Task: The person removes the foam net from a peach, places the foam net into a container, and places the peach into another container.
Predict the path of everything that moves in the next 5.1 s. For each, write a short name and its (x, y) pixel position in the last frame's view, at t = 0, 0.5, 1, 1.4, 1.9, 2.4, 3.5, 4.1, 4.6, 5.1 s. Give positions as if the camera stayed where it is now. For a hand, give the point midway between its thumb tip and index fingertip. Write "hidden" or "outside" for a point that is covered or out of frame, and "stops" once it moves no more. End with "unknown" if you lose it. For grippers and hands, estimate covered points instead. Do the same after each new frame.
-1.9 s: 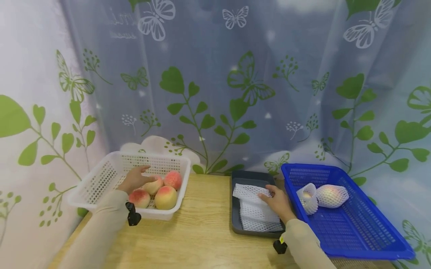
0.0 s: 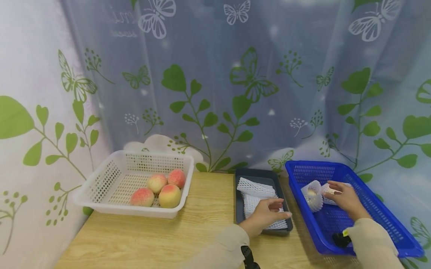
pink-yellow peach: (313, 197) (313, 197) (313, 196) (314, 197) (314, 197) (315, 195) (319, 189) (317, 184) (291, 185) (264, 189)
white foam net: (312, 195) (312, 195) (313, 195) (313, 196) (312, 193) (312, 191) (317, 187) (313, 182) (286, 183) (260, 188)
left hand: (284, 203) (306, 223) (313, 229) (314, 230) (314, 231) (314, 230) (306, 225) (286, 207) (264, 181) (246, 177)
right hand: (319, 184) (311, 194) (309, 199) (308, 200) (307, 195) (305, 195) (313, 185) (311, 179) (288, 179) (263, 184)

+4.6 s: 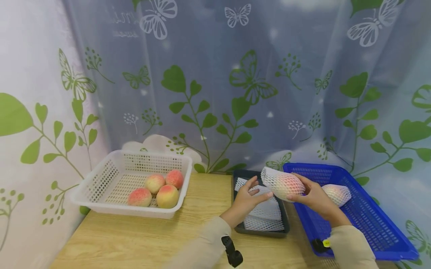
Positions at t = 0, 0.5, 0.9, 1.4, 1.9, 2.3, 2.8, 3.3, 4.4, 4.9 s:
pink-yellow peach: (288, 187) (262, 190) (247, 193) (233, 198) (218, 206) (212, 212) (211, 213) (211, 210) (210, 207) (207, 206)
white foam net: (284, 185) (258, 189) (245, 192) (232, 197) (218, 205) (212, 211) (211, 212) (211, 209) (209, 207) (209, 206)
left hand: (262, 182) (245, 178) (237, 183) (226, 190) (213, 198) (208, 203) (207, 204) (208, 202) (200, 197) (206, 198)
right hand: (286, 181) (261, 185) (248, 188) (236, 191) (222, 199) (216, 206) (216, 206) (217, 205) (216, 199) (215, 198)

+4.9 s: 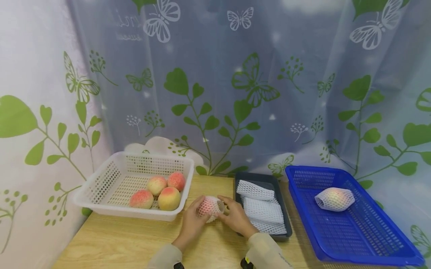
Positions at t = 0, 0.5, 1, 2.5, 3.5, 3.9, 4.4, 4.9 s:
left hand: (208, 200) (208, 200) (209, 198) (182, 191) (196, 189) (207, 193) (209, 203) (206, 205)
right hand: (216, 201) (217, 200) (229, 196) (257, 200) (250, 189) (238, 187) (227, 189) (212, 197)

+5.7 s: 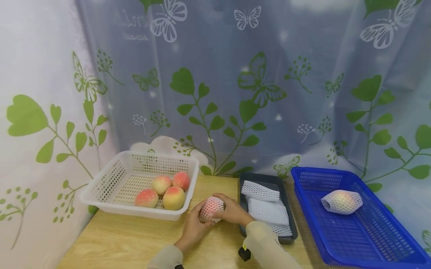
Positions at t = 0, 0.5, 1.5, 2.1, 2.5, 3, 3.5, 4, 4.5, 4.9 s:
pink-yellow peach: (212, 209) (216, 208) (234, 208) (236, 210) (236, 209) (229, 211) (223, 212) (221, 210) (212, 201) (197, 191)
white foam net: (213, 208) (216, 207) (234, 207) (237, 210) (238, 209) (233, 211) (228, 212) (228, 212) (254, 197) (260, 199)
left hand: (210, 207) (214, 205) (214, 201) (219, 206) (221, 206) (219, 206) (220, 209) (218, 207) (211, 196) (197, 186)
right hand: (212, 200) (214, 199) (237, 199) (239, 202) (242, 201) (240, 203) (236, 204) (240, 203) (264, 191) (271, 196)

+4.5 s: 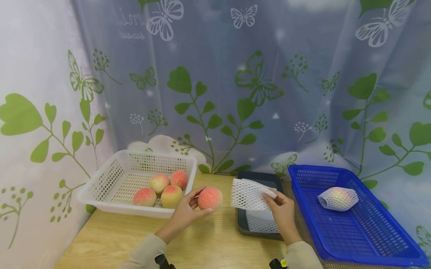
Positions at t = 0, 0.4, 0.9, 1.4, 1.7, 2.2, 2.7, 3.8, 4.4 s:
pink-yellow peach: (210, 199) (195, 189) (163, 178) (130, 177) (125, 183) (127, 189) stops
white foam net: (251, 195) (258, 197) (260, 207) stops
left hand: (209, 194) (195, 185) (165, 175) (135, 174) (130, 182) (133, 186) (135, 185) (136, 179) (164, 169)
right hand: (262, 189) (268, 194) (267, 203) (266, 206) (266, 207) (266, 206) (266, 204) (268, 199) (281, 189)

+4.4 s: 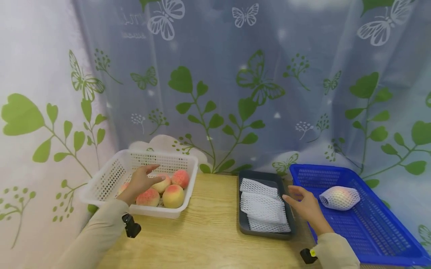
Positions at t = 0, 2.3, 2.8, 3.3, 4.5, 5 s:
peach wrapped in white foam net: (340, 198) hidden (335, 197) (331, 200) hidden hidden
left hand: (165, 169) (302, 225) (314, 229) (318, 234) stops

